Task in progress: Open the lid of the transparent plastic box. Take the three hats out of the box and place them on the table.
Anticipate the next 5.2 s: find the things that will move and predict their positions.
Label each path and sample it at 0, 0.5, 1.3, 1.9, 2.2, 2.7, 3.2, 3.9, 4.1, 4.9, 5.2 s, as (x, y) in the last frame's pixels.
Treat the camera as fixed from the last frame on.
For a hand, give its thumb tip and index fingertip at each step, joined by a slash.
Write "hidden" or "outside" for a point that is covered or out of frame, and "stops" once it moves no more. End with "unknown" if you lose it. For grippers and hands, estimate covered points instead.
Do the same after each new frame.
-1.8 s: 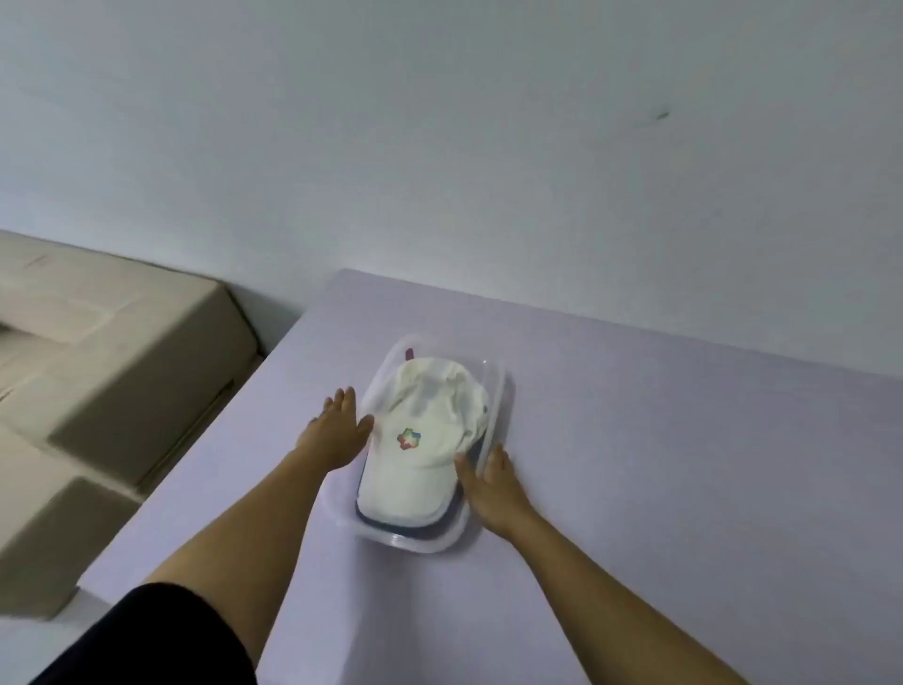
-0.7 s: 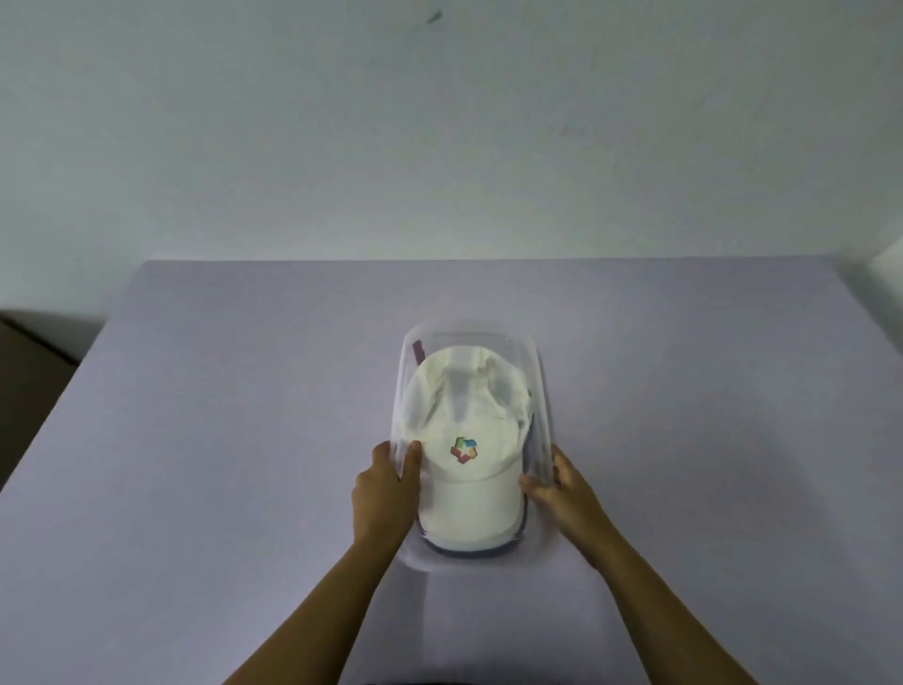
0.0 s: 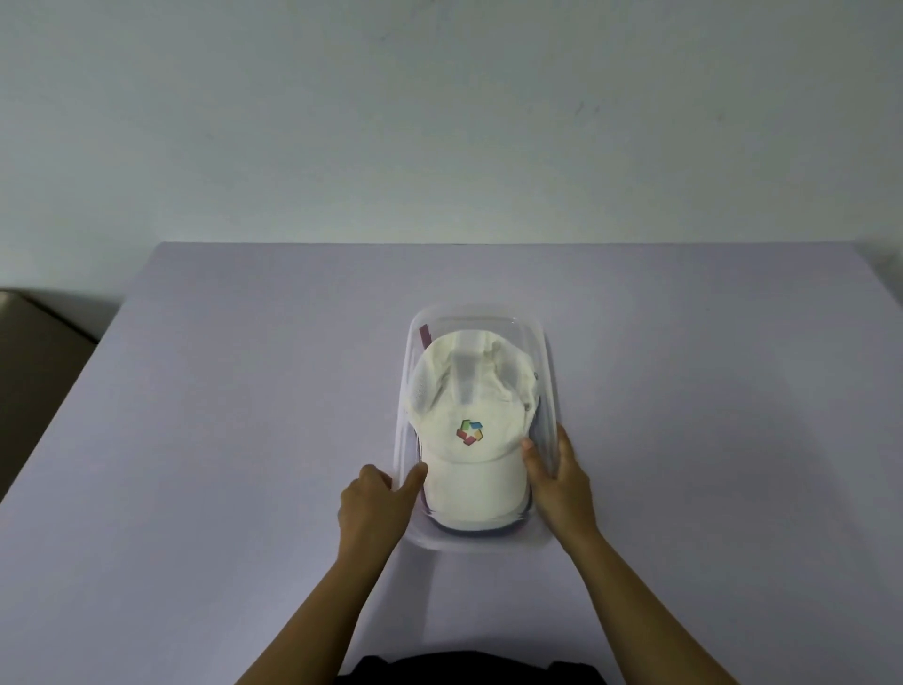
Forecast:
transparent plastic lid: (476, 425) (475, 426) (474, 426) (473, 424) (476, 417) (339, 369) (336, 430) stops
white cap with colorful logo: (473, 428) (472, 428) (472, 428) (472, 428) (472, 428) (472, 428) (472, 428) (472, 428) (472, 428) (554, 329) (623, 328)
left hand: (420, 461)/(390, 492) (421, 478)/(387, 516) (418, 475)/(389, 503) (425, 468)/(391, 480) (433, 458)/(409, 458) (263, 437)/(259, 414) (271, 480)/(264, 458) (288, 492)/(264, 480) (319, 453)/(284, 427) (407, 400)/(393, 386) (413, 399)/(398, 384)
right hand: (526, 439)/(556, 421) (527, 438)/(558, 423) (529, 439)/(558, 423) (530, 436)/(549, 427) (586, 427)/(558, 426) (539, 454)/(556, 423) (547, 458)/(560, 421) (545, 459)/(561, 422) (532, 443)/(554, 412) (629, 310)/(629, 305) (678, 310)/(678, 310)

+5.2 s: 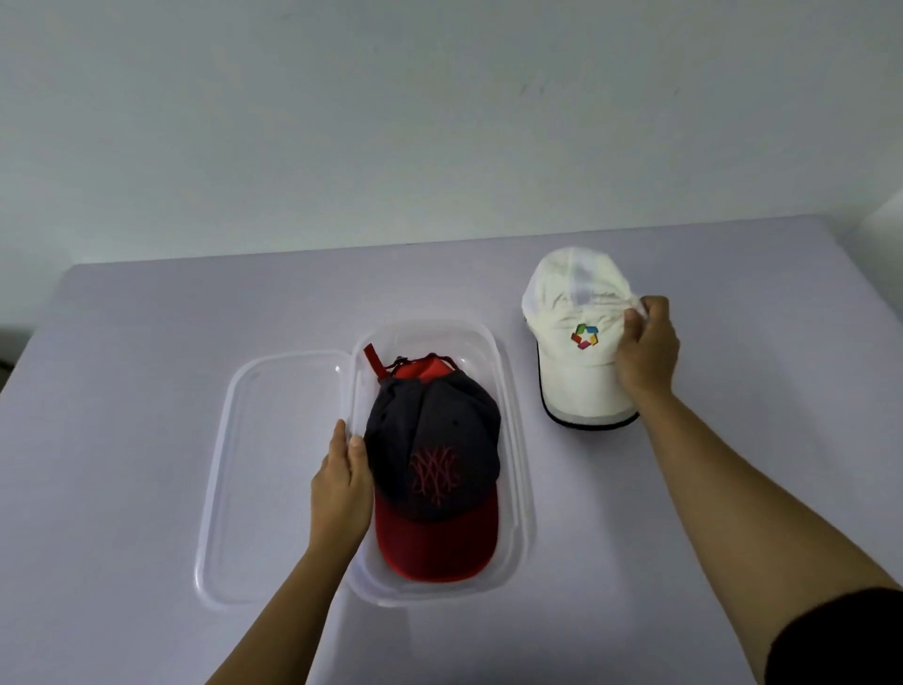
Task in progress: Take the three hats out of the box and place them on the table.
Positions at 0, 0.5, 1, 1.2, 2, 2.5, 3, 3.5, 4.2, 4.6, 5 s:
dark cap with maroon brim: (435, 473) (435, 473) (438, 476) (432, 476) (612, 459) (606, 488) (623, 488) stops
red cap with black patch: (420, 369) (420, 369) (420, 369) (420, 369) (420, 369) (420, 369) (431, 466) (427, 429) (788, 314) (731, 354) (730, 347)
left hand: (356, 436)/(342, 416) (361, 441)/(335, 415) (406, 432)/(382, 395) (397, 419)/(395, 403) (566, 351)/(585, 370) (558, 382)/(558, 372) (413, 423)/(388, 413) (387, 355)/(392, 369) (778, 221)/(756, 245) (706, 288)/(683, 297) (704, 287)/(676, 272)
right hand: (641, 311)/(640, 310) (536, 340)/(538, 326) (451, 414)/(455, 396) (455, 412)/(467, 377) (667, 336)/(648, 346) (633, 389)/(627, 373) (454, 469)/(469, 420) (452, 448)/(474, 382) (774, 365)/(866, 304) (732, 382)/(781, 341) (744, 371)/(774, 339)

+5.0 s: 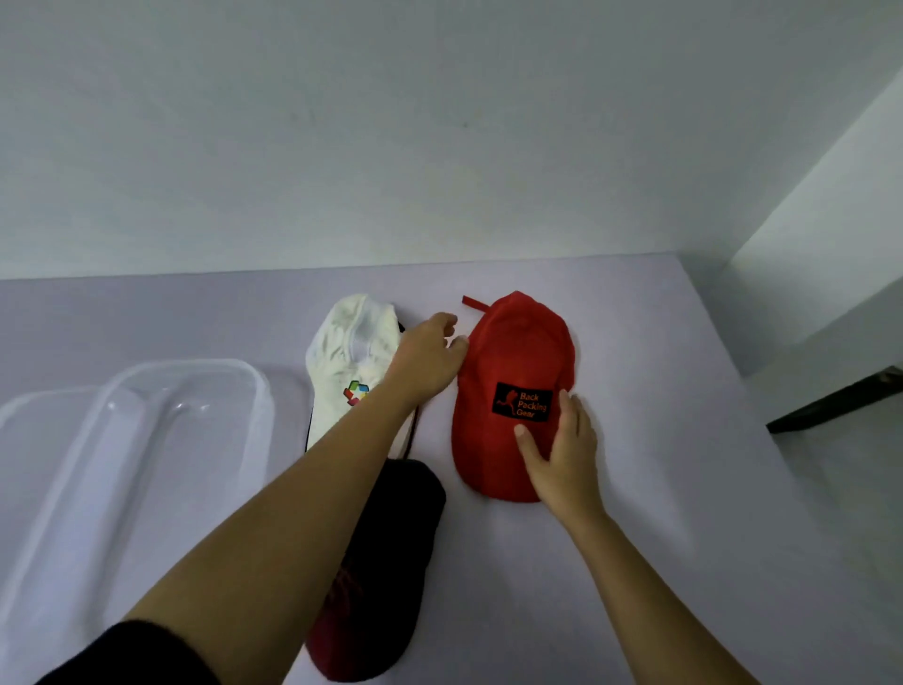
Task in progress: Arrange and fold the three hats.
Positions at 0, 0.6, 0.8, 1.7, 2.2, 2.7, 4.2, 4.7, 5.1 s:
dark cap with maroon brim: (378, 572) (363, 587) (363, 611) (382, 592) (378, 602) (386, 589) (390, 585) (385, 590) (384, 592)
left hand: (462, 334)/(451, 315) (335, 512)/(337, 475) (336, 542)/(339, 525) (298, 530)/(300, 554) (287, 534)/(290, 561) (299, 513)/(311, 531) (322, 485)/(315, 516) (332, 483)/(330, 508) (339, 516)/(334, 543)
right hand: (519, 425)/(563, 389) (392, 533)/(396, 500) (406, 526)/(407, 534) (404, 542)/(413, 547) (391, 539)/(409, 535) (392, 524)/(432, 536) (417, 487)/(435, 505) (423, 490)/(425, 523) (428, 486)/(420, 508)

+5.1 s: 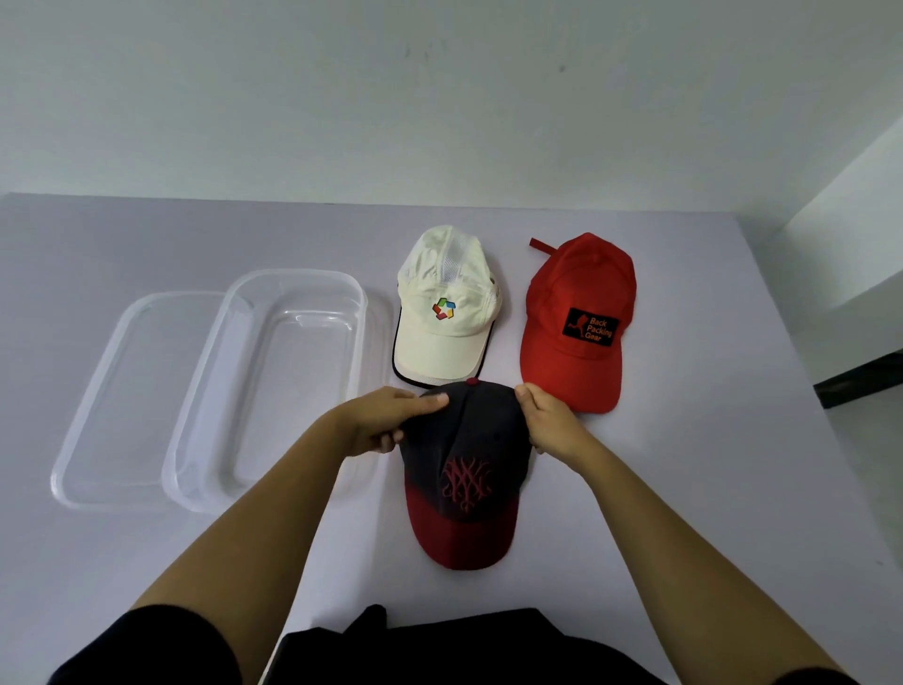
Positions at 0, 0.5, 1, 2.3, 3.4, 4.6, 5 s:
dark cap with maroon brim: (464, 476) (468, 481) (469, 475) (457, 478) (466, 475) (458, 454) (462, 454)
left hand: (448, 397)/(437, 423) (446, 405)/(434, 424) (403, 412)/(416, 418) (383, 402)/(389, 390) (450, 440)/(456, 416) (444, 534)/(449, 465) (427, 529)/(415, 474)
right hand: (516, 385)/(505, 404) (518, 387)/(510, 412) (535, 429)/(530, 432) (530, 414)/(531, 398) (493, 502)/(509, 449) (512, 523)/(519, 464) (501, 553)/(525, 473)

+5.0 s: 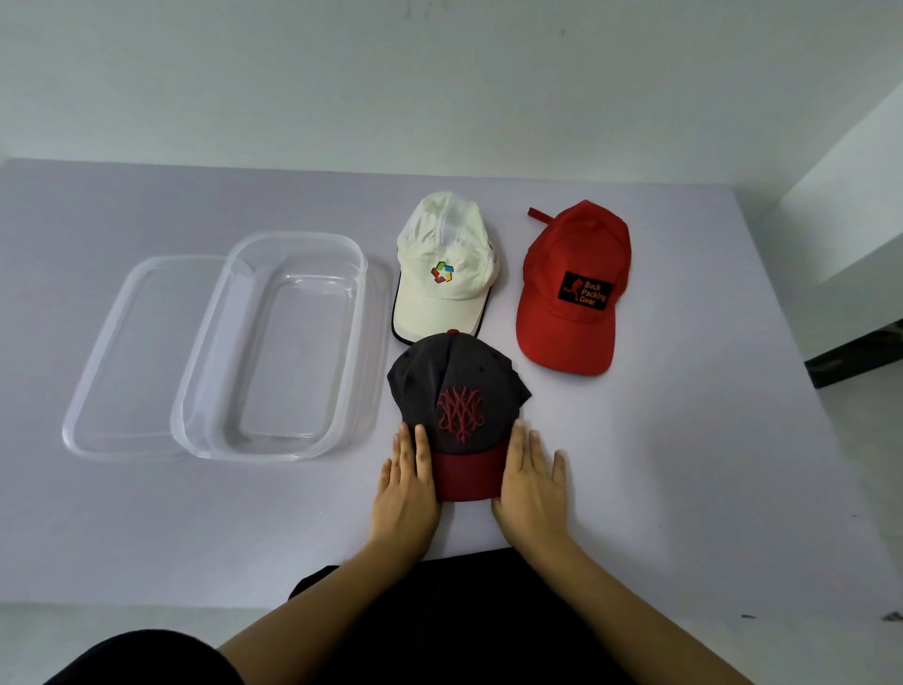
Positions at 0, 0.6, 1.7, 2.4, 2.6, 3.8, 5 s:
dark cap with maroon brim: (459, 412) (458, 405) (450, 404) (452, 412) (456, 413) (552, 336) (552, 336)
red cap with black patch: (576, 288) (576, 288) (576, 288) (576, 288) (576, 288) (578, 304) (617, 308)
left hand: (424, 479)/(413, 429) (424, 463)/(403, 418) (436, 462)/(416, 412) (404, 378)/(386, 361) (407, 374)/(412, 377) (594, 308)/(592, 246) (632, 265)/(631, 278)
right hand: (495, 504)/(519, 430) (496, 474)/(520, 412) (457, 471)/(492, 408) (508, 390)/(509, 371) (489, 374)/(490, 369) (556, 358)/(619, 325) (655, 275)/(650, 258)

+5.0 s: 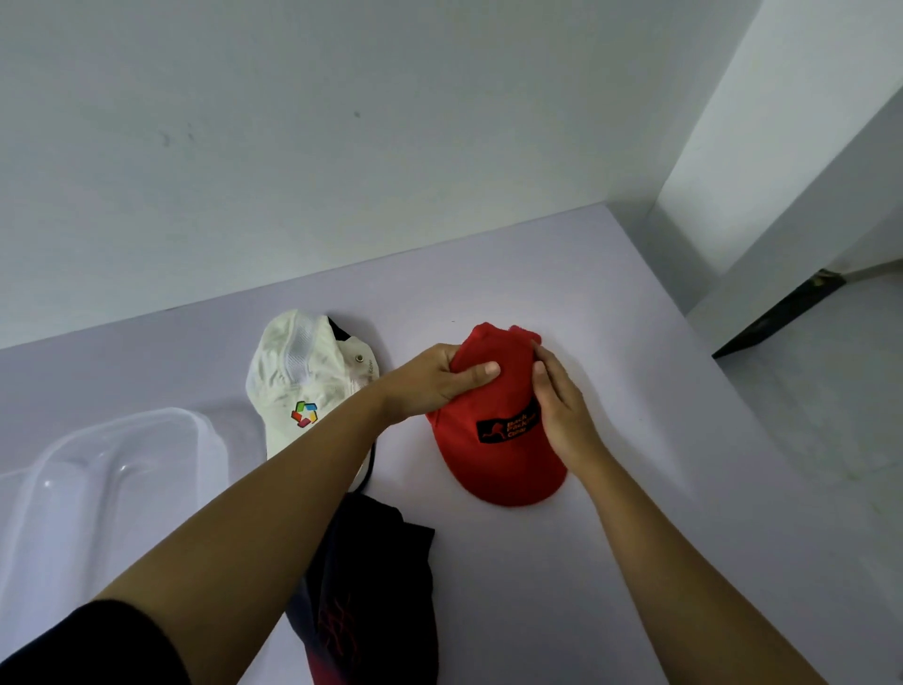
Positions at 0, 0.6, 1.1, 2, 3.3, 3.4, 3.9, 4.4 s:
red cap with black patch: (498, 417) (491, 422) (479, 429) (469, 429) (486, 423) stops
left hand: (497, 363)/(500, 380) (458, 349)/(453, 364) (440, 353)/(432, 382) (429, 354)/(432, 372) (440, 380)/(447, 377) (432, 385)/(424, 355) (467, 522)/(439, 453) (492, 498)/(454, 441)
right hand: (530, 361)/(522, 338) (537, 366)/(534, 394) (521, 371)/(527, 395) (530, 352)/(540, 396) (543, 362)/(533, 349) (548, 368)/(543, 349) (535, 524)/(541, 442) (526, 491)/(543, 446)

